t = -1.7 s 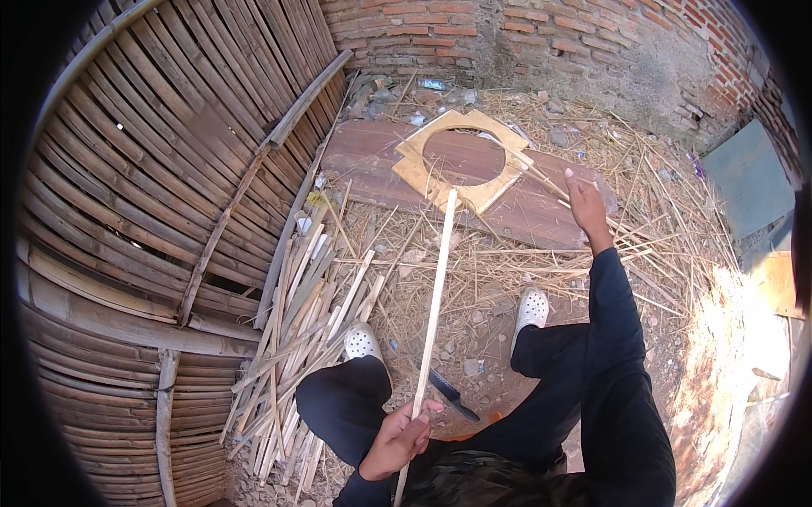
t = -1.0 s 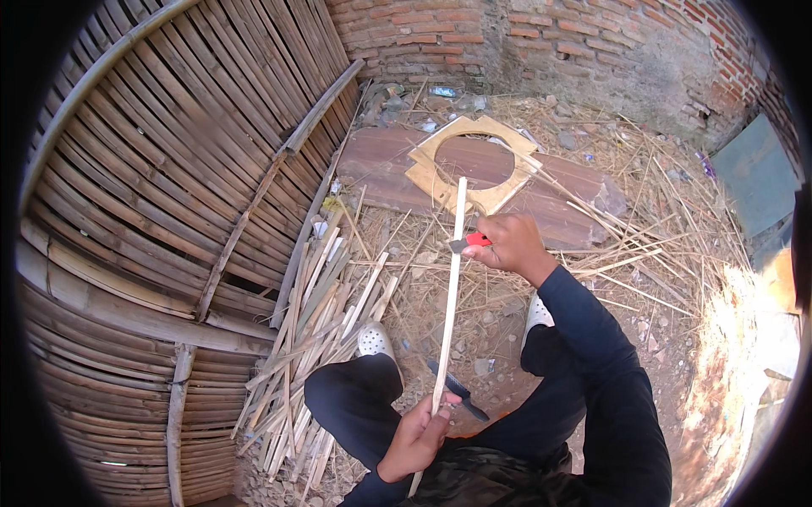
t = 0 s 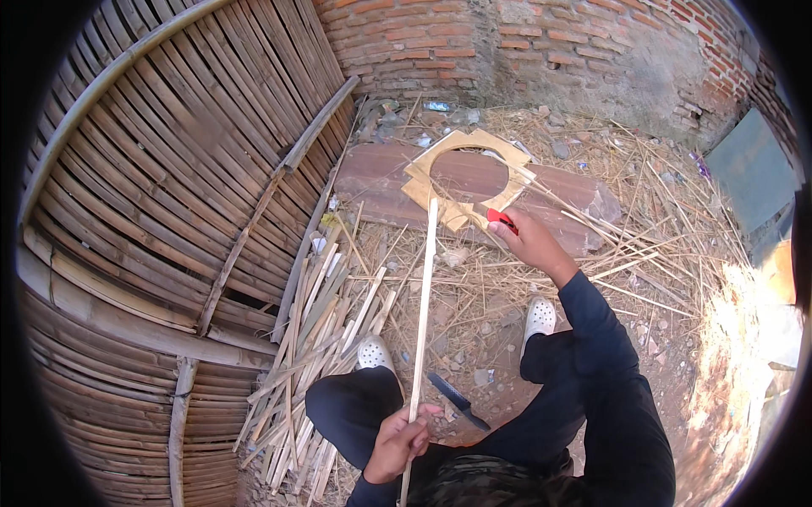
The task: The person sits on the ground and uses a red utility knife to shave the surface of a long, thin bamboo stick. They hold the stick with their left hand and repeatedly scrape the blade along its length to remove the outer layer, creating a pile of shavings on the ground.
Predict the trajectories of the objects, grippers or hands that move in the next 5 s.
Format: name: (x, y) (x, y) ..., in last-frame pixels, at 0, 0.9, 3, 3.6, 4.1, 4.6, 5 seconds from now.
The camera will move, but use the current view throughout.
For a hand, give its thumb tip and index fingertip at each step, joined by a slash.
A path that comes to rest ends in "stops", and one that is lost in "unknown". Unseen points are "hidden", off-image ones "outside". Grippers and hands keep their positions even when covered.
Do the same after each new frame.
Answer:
long thin bamboo stick: (420, 351) (504, 378) (445, 340) (495, 327) (424, 294) (425, 300) (423, 306)
red utility knife: (499, 219) (546, 182) (482, 232) (552, 183) (445, 332) (439, 336) (434, 338)
left hand: (425, 417)/(439, 410) (444, 451)/(453, 453) (442, 360)/(458, 344) (453, 444)/(469, 437) (413, 368)/(432, 376) (413, 368)/(417, 380) (412, 367)/(413, 380)
right hand: (492, 224)/(502, 223) (542, 173)/(548, 187) (457, 239)/(467, 248) (537, 169)/(530, 179) (434, 353)/(459, 328) (430, 354)/(457, 330) (427, 342)/(454, 321)

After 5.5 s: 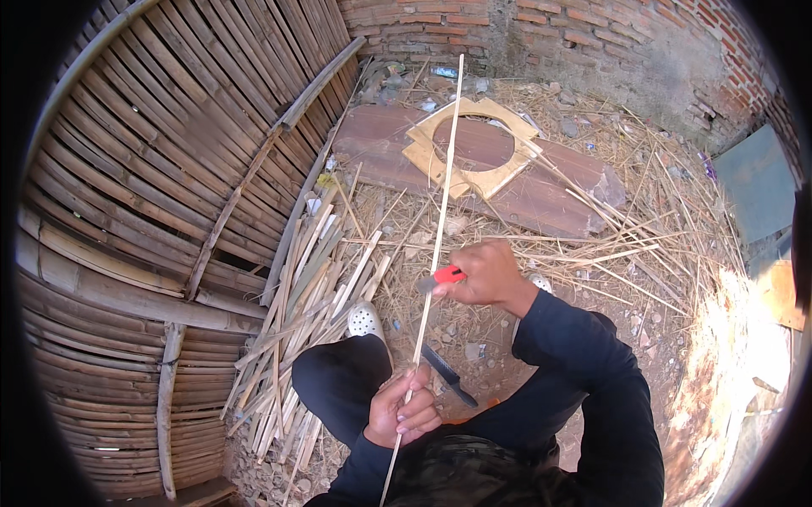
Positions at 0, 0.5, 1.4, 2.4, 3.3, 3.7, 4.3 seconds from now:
long thin bamboo stick: (431, 279) (499, 304) (424, 290) (424, 281) (425, 273) (433, 264) (420, 265)
red utility knife: (448, 275) (449, 266) (451, 250) (451, 250) (474, 246) (447, 288) (437, 302)
left hand: (410, 371)/(414, 389) (436, 426)/(438, 446) (417, 360)/(425, 378) (421, 360)/(424, 377) (403, 352)/(414, 373) (410, 344)/(411, 366) (403, 351)/(405, 374)
right hand: (433, 290)/(461, 273) (569, 153)/(573, 182) (431, 268)/(462, 261) (437, 261)/(467, 250) (459, 257)/(484, 251) (430, 307)/(461, 289) (425, 310)/(456, 291)

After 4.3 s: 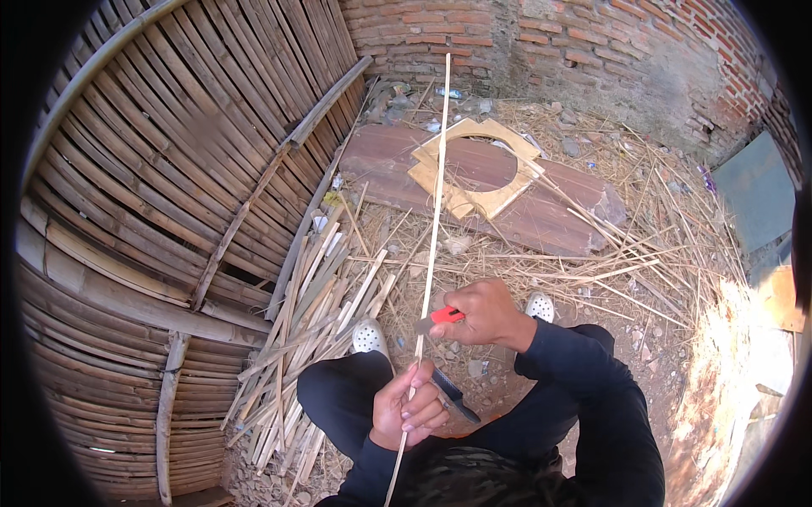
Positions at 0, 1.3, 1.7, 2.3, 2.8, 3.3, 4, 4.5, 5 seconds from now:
long thin bamboo stick: (429, 281) (454, 309) (432, 298) (435, 286) (453, 292) (450, 293) (483, 300) (432, 275) (437, 279)
red utility knife: (444, 317) (548, 200) (457, 286) (444, 328) (482, 228) (478, 235) (527, 176) (459, 317) (457, 292)
left hand: (411, 363)/(413, 385) (432, 390)/(442, 406) (427, 375)/(437, 386) (414, 372)/(425, 391) (428, 382)/(433, 405) (429, 381)/(434, 402) (444, 400)/(445, 423) (412, 369)/(421, 391) (414, 380)/(420, 404)
right hand: (432, 325)/(462, 307) (532, 194)/(550, 222) (440, 309)/(469, 296) (433, 338)/(464, 319) (464, 241)/(491, 239) (460, 245)/(487, 247) (520, 181)/(534, 189) (446, 340)/(467, 310) (442, 310)/(473, 290)

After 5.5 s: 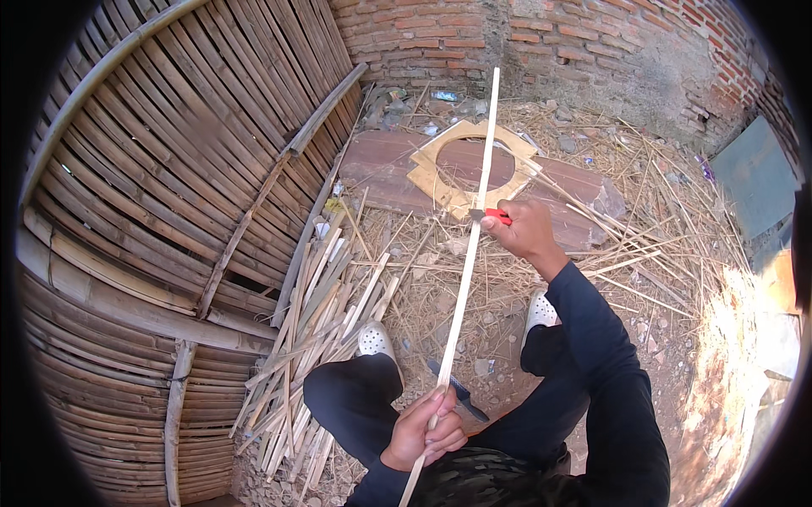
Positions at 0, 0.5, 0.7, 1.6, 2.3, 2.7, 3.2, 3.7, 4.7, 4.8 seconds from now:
long thin bamboo stick: (464, 289) (479, 297) (482, 303) (487, 294) (537, 294) (417, 270) (434, 250) (454, 264) (502, 319) (476, 317)
red utility knife: (496, 215) (529, 179) (528, 179) (527, 180) (514, 197) (506, 208) (459, 260) (489, 203) (572, 178) (575, 194)
left hand: (439, 390)/(442, 413) (449, 395)/(451, 419) (440, 421)/(443, 443) (448, 414)/(450, 436) (438, 457)/(437, 476) (401, 401)/(407, 424) (438, 284)/(436, 306) (454, 296)/(447, 320) (446, 429)/(443, 443) (437, 426)/(437, 442)
right hand: (477, 224)/(504, 225) (515, 177)/(535, 188) (568, 165)/(574, 193) (515, 184)/(533, 187) (589, 36)/(603, 66) (502, 197)/(510, 232) (445, 273)/(475, 262) (472, 214)/(497, 216) (567, 171)/(573, 199) (562, 183)/(565, 210)

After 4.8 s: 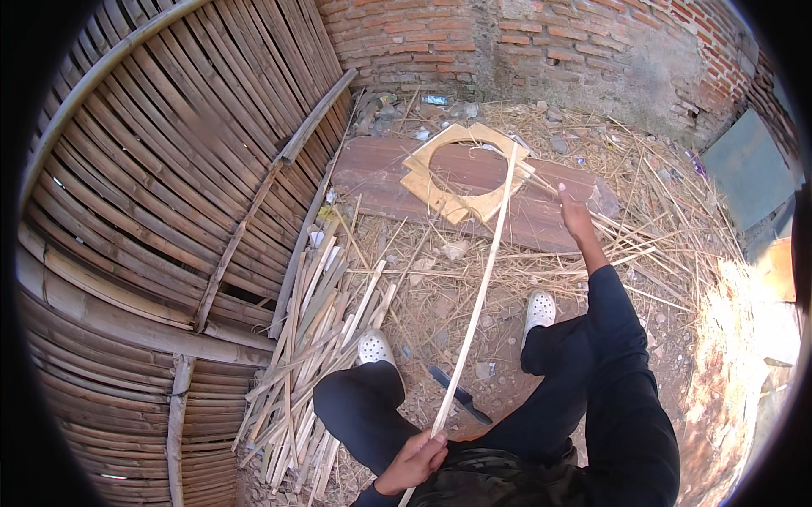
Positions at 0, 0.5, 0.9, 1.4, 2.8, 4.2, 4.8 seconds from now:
long thin bamboo stick: (473, 324) (468, 299) (467, 294) (445, 297) (442, 273) stops
red utility knife: (563, 196) (506, 223) (500, 226) (471, 258) (501, 207) (459, 260) (469, 235)
left hand: (443, 434)/(444, 450) (446, 396)/(457, 401) (477, 297)/(486, 296) (465, 274)/(471, 277) (449, 285)/(459, 270) (441, 284)/(454, 275) (447, 293)/(458, 285)
right hand: (550, 186)/(554, 212) (487, 212)/(483, 228) (481, 218)/(476, 235) (457, 265)/(482, 266) (486, 208)/(506, 223) (446, 273)/(472, 264) (454, 249)/(481, 244)

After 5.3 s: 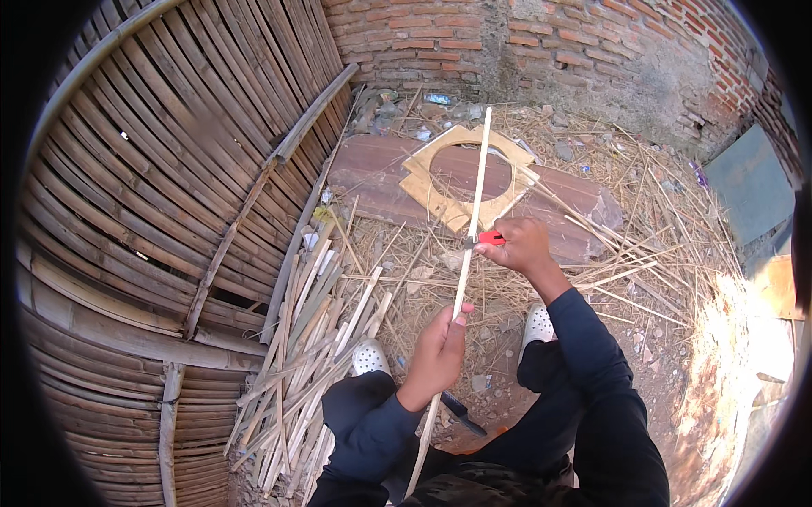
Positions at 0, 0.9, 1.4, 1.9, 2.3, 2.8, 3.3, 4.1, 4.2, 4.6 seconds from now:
long thin bamboo stick: (458, 302) (449, 296) (461, 301) (442, 281) (443, 296) (463, 298) (467, 291) (441, 283) (441, 288) (449, 301)
red utility knife: (490, 238) (466, 279) (558, 196) (469, 282) (470, 259) (585, 224) (488, 276) (465, 288) (459, 285) (471, 250)
left hand: (464, 319)/(473, 308) (453, 324)/(456, 306) (453, 339)/(461, 319) (447, 322)/(450, 300) (449, 329)/(454, 311) (459, 335)/(466, 316) (470, 331)/(475, 308) (439, 328)/(454, 312) (441, 331)/(458, 318) (450, 335)/(466, 326)
right hand: (474, 249)/(502, 238) (453, 288)/(485, 276) (549, 186)/(562, 212) (456, 296)/(483, 283) (453, 273)/(480, 258) (577, 220)/(588, 250) (475, 289)/(506, 278) (451, 302)/(479, 286) (445, 298)/(476, 281) (453, 272)/(486, 258)

